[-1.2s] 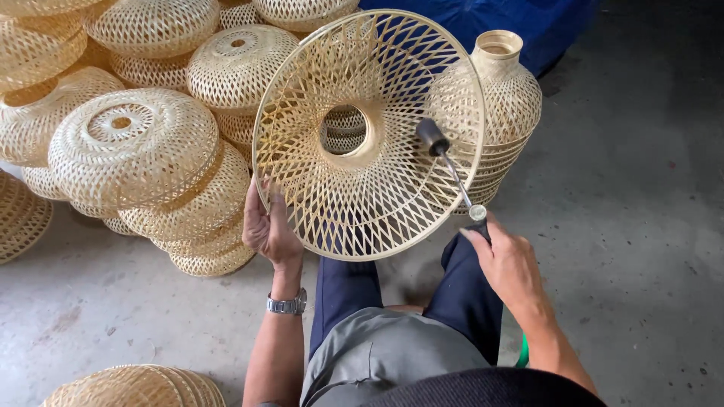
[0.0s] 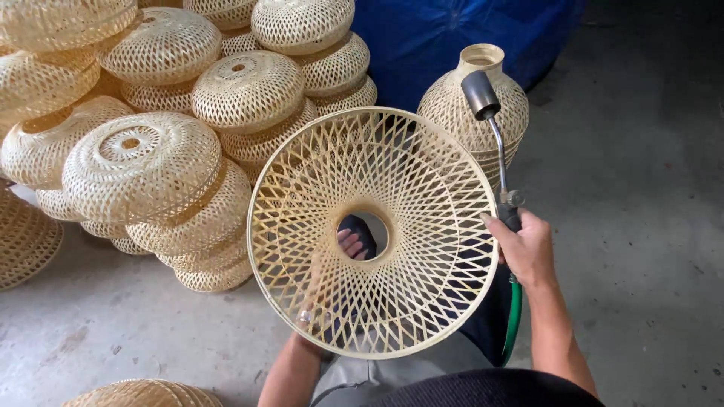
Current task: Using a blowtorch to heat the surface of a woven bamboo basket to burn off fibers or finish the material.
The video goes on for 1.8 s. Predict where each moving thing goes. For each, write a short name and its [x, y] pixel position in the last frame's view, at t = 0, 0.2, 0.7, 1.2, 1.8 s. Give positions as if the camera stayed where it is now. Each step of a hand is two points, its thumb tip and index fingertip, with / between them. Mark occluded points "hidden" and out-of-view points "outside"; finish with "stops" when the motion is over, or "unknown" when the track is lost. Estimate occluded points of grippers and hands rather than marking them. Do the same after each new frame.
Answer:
woven bamboo lampshade basket: [372, 232] [368, 219] [162, 216] outside outside
blowtorch with green hose: [503, 175] [503, 177] [494, 178] [479, 172] [468, 182]
left hand: [313, 233]/[326, 221] [304, 240]/[317, 233] [34, 274]/[19, 274] outside outside
right hand: [486, 218]/[492, 228] [490, 210]/[492, 229] [485, 215]/[489, 233] [472, 212]/[480, 227] [464, 221]/[470, 230]

